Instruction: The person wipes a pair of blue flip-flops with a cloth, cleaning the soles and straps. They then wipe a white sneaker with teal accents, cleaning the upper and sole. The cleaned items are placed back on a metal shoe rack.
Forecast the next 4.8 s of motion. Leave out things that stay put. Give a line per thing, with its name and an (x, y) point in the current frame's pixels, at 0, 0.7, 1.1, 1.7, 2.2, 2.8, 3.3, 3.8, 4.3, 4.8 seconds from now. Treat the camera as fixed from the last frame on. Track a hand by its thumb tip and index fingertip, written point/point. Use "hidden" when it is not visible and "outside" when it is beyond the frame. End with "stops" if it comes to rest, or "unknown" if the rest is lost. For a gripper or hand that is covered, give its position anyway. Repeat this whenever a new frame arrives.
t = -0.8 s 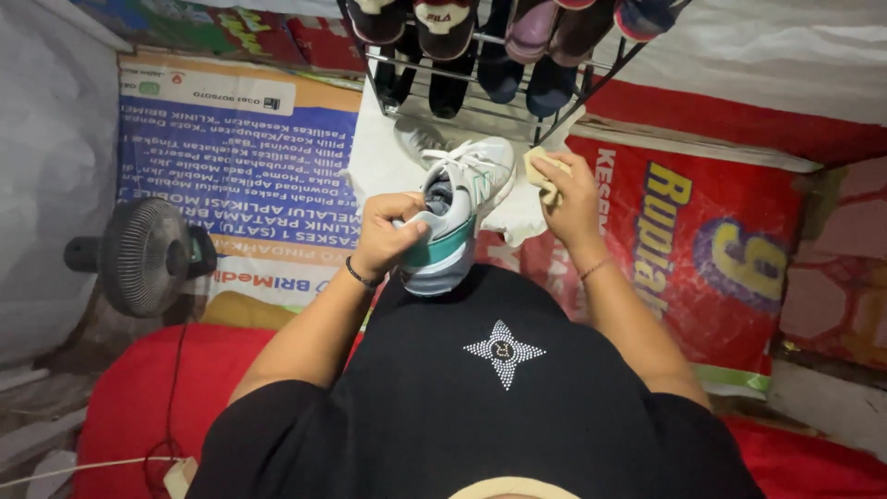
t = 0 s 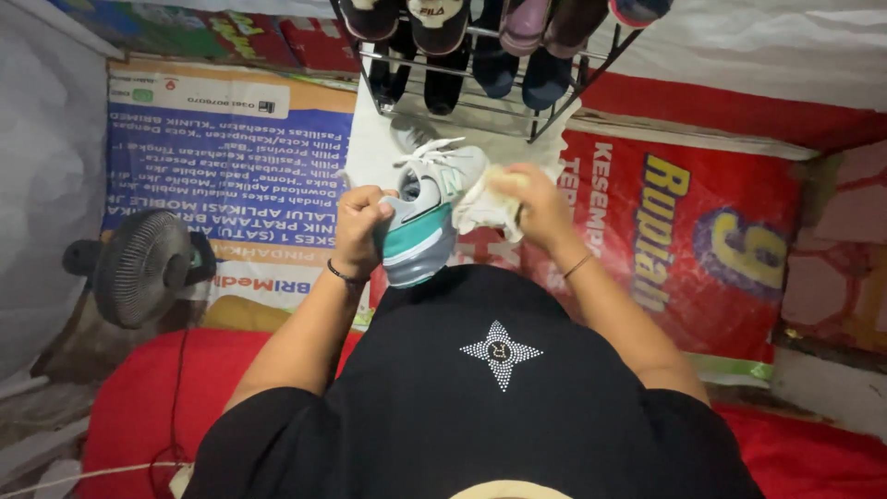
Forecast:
white sneaker with teal accents: (428, 215) (425, 231) (426, 220) (424, 201) (408, 140) (402, 112) (402, 103) (395, 82) (392, 71) (388, 60)
pale yellow cloth: (492, 201) (472, 207) (489, 198) (475, 215) (472, 212) (445, 175) (440, 113) (448, 130) (470, 230) (451, 197)
left hand: (392, 206)/(377, 224) (410, 231)/(392, 247) (406, 205)/(391, 228) (433, 210)/(406, 224) (451, 217)/(425, 221) (422, 194)/(404, 190) (401, 126)/(374, 104) (394, 80)/(377, 68) (385, 43)/(394, 53) (375, 55)/(377, 54)
right hand: (497, 205)/(489, 189) (471, 222)/(467, 193) (485, 223)/(483, 192) (476, 230)/(464, 211) (469, 195)/(473, 219) (425, 177)/(438, 189) (426, 118)/(438, 127) (436, 133)/(458, 133) (464, 230)/(469, 227) (453, 210)/(455, 176)

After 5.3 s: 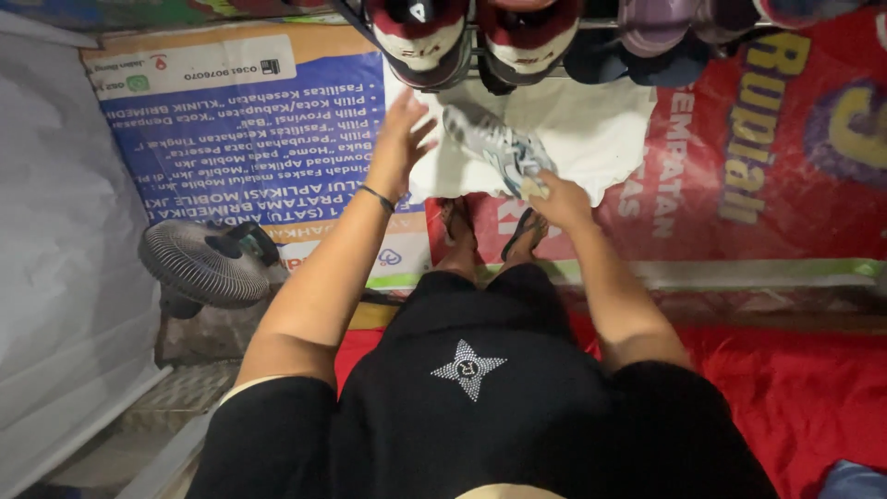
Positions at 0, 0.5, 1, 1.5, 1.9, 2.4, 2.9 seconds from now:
white sneaker with teal accents: (499, 148) (459, 267) (297, 386) (277, 377) (396, 391) (472, 264) (614, 448)
pale yellow cloth: (534, 189) (571, 257) (523, 256) (445, 264) (465, 248) (626, 195) (563, 305)
left hand: (417, 108)/(414, 87) (407, 226)/(375, 130) (382, 256)/(278, 147) (298, 265)/(225, 151) (413, 260)/(328, 141) (402, 177)/(382, 99) (501, 239)/(584, 151)
right hand: (532, 197)/(537, 172) (562, 263)/(556, 237) (517, 278)/(502, 224) (440, 287)/(433, 278) (468, 290)/(451, 261) (641, 215)/(617, 198) (552, 311)/(543, 322)

